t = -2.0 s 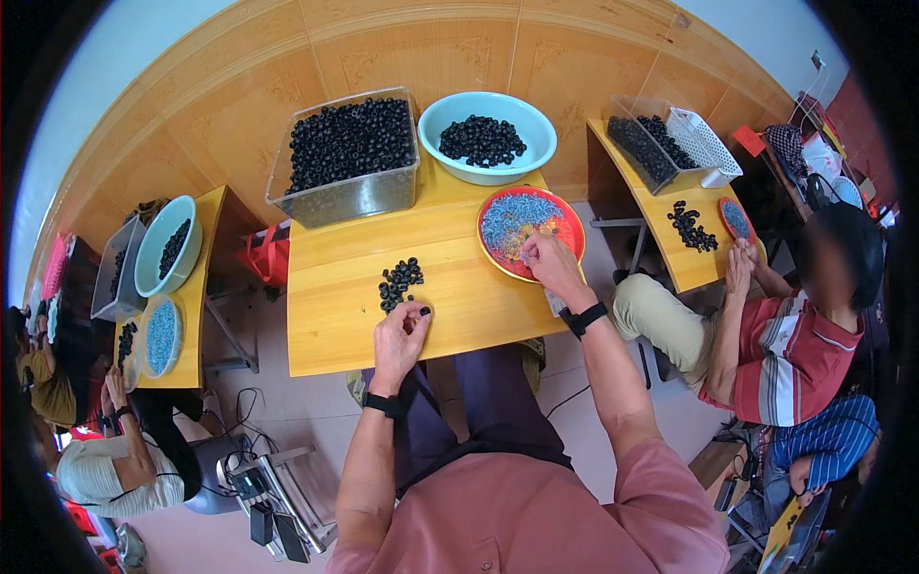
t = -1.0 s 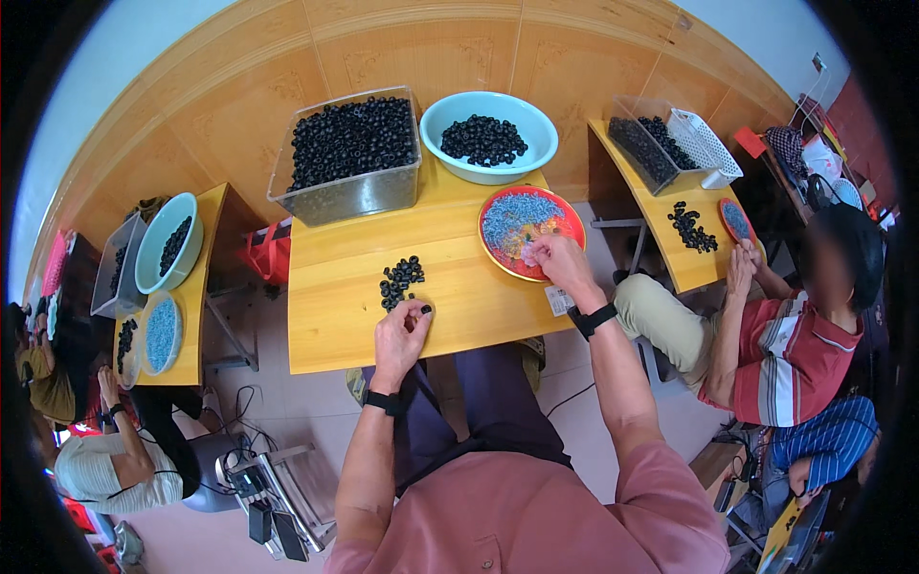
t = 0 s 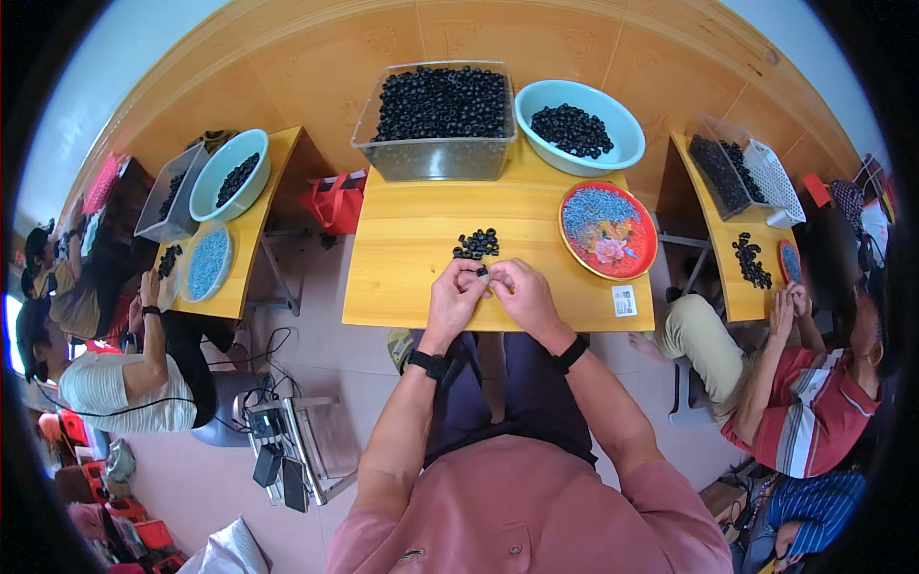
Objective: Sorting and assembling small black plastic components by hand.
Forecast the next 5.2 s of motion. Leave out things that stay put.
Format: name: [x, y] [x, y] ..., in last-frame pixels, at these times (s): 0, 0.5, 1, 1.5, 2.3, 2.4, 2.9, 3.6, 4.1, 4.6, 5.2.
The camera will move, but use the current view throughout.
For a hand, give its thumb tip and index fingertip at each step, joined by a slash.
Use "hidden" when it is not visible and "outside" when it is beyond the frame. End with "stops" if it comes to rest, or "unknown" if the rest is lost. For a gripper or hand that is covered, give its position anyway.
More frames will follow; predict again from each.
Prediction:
small black plastic component: [482, 271] [482, 277] [495, 288] [494, 287] [493, 281] [487, 275] [474, 269] [492, 280] stops
tiny blue plastic insert: hidden hidden hidden [503, 281] [505, 280] [505, 269] [487, 271] [506, 275] [502, 281] hidden hidden
left hand: [485, 278]/[480, 269] [488, 281]/[479, 273] [498, 293]/[489, 285] [497, 291]/[491, 284] [495, 285]/[490, 277] [490, 281]/[484, 272] [475, 272]/[468, 265] [494, 284]/[489, 276] stops

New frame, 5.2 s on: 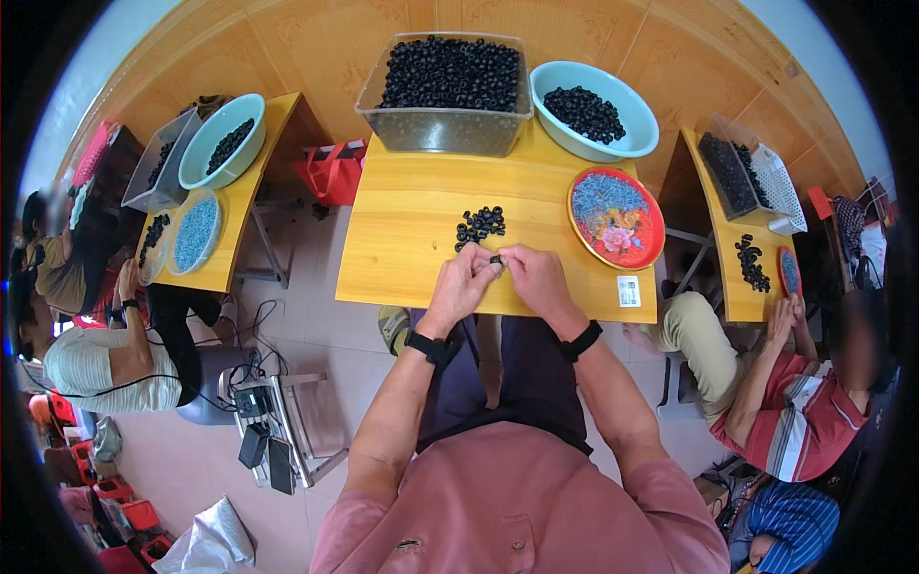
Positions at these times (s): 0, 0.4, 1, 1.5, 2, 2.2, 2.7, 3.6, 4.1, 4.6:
small black plastic component: [495, 260] [490, 257] [497, 263] [493, 264] [488, 265] [489, 265] [477, 263] hidden hidden hidden
left hand: [497, 264]/[491, 260] [493, 259]/[485, 258] [505, 270]/[495, 256] [500, 270]/[490, 258] [495, 271]/[487, 261] [500, 271]/[493, 258] [488, 270]/[481, 255] [497, 277]/[489, 262] [425, 231]/[419, 244] [419, 233]/[412, 243]
right hand: [506, 255]/[503, 253] [503, 261]/[497, 250] [504, 261]/[505, 255] [504, 262]/[506, 260] [496, 263]/[499, 261] [499, 263]/[502, 263] [491, 258]/[492, 262] [498, 258]/[497, 251] [610, 170]/[613, 149] [543, 289]/[546, 275]

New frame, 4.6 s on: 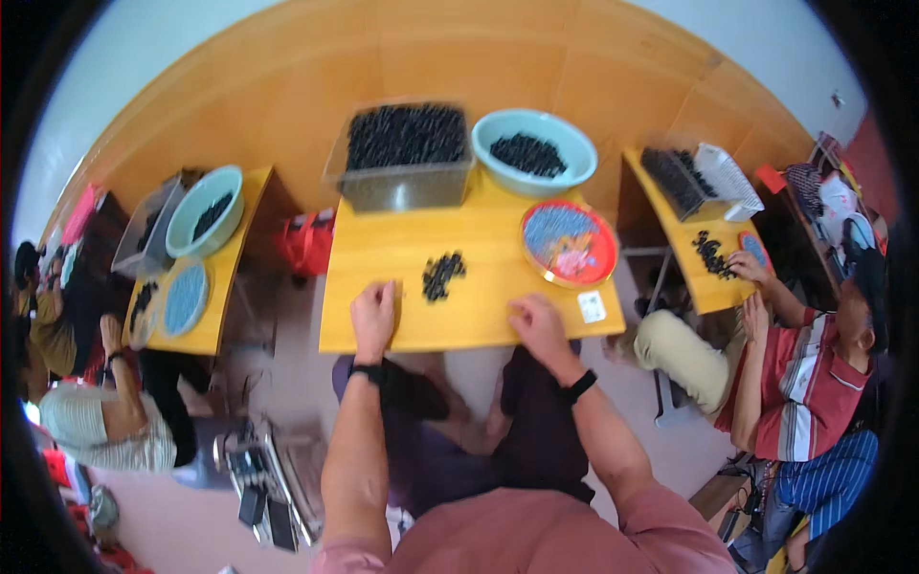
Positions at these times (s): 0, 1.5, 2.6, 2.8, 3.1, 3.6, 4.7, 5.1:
small black plastic component: hidden hidden hidden hidden [479, 257] [467, 305] stops
left hand: [391, 282]/[386, 293] [408, 289]/[404, 288] [410, 293]/[407, 294] [411, 293]/[407, 294] [406, 290]/[403, 291] [404, 301]/[402, 292] [465, 320]/[459, 311] [468, 314]/[461, 306]
right hand: [513, 319]/[514, 306] [528, 305]/[526, 300] [486, 261]/[480, 258] [485, 252]/[476, 246] [487, 256]/[483, 252] [474, 307]/[473, 300] [481, 312]/[479, 308] [570, 269]/[561, 269]

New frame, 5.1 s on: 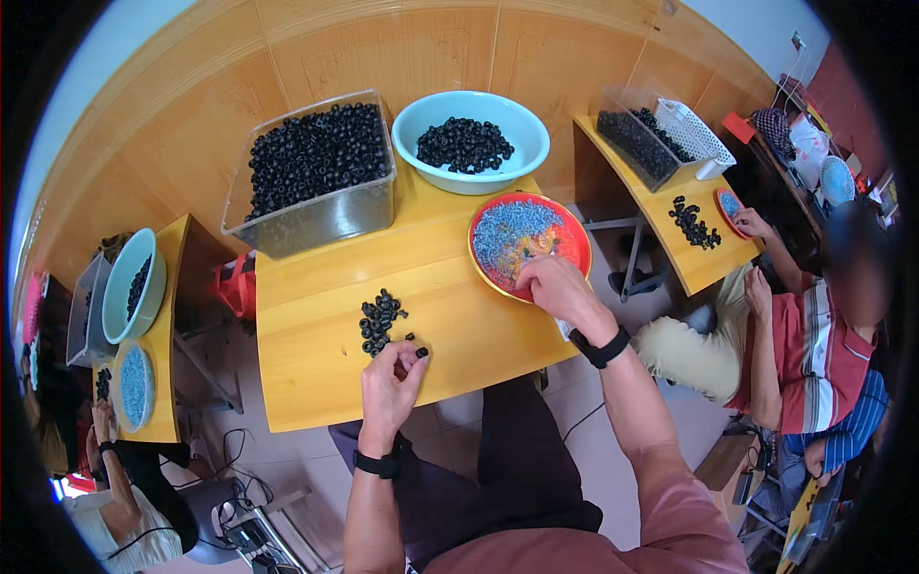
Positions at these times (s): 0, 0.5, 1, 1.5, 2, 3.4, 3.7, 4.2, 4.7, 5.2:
small black plastic component: [421, 352] [415, 351] [415, 350] [417, 351] [418, 350] [406, 345] [403, 346] [406, 350] [410, 354] [415, 351]
right hand: [534, 279]/[522, 281] [528, 273]/[520, 270] [530, 271]/[519, 263] [535, 276]/[529, 265] [516, 277]/[511, 265] [442, 351]/[445, 338] [419, 358]/[419, 345] [425, 353]/[428, 343] [424, 351]/[425, 345] [428, 345]/[428, 341]

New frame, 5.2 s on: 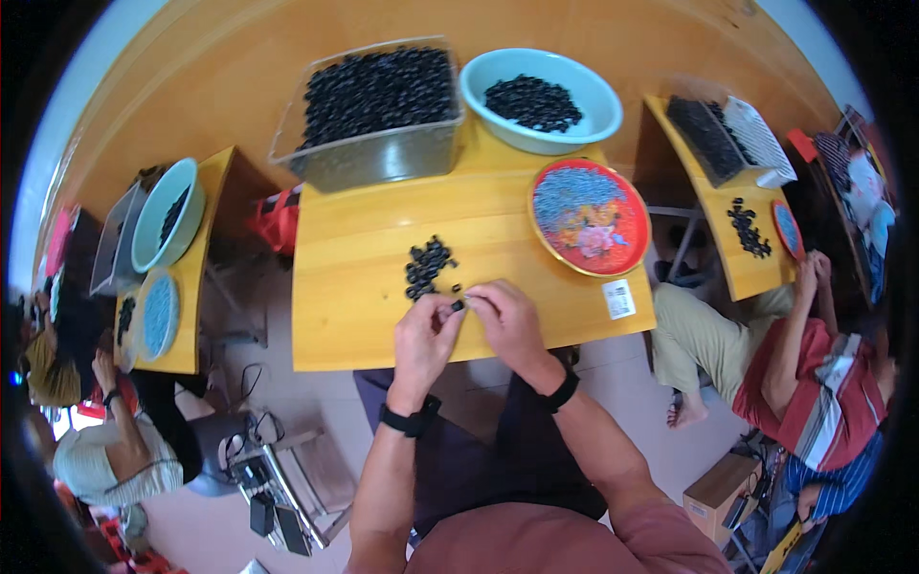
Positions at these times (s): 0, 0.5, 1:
right hand: [472, 301]/[472, 297] [473, 304]/[472, 299] [482, 279]/[481, 275]

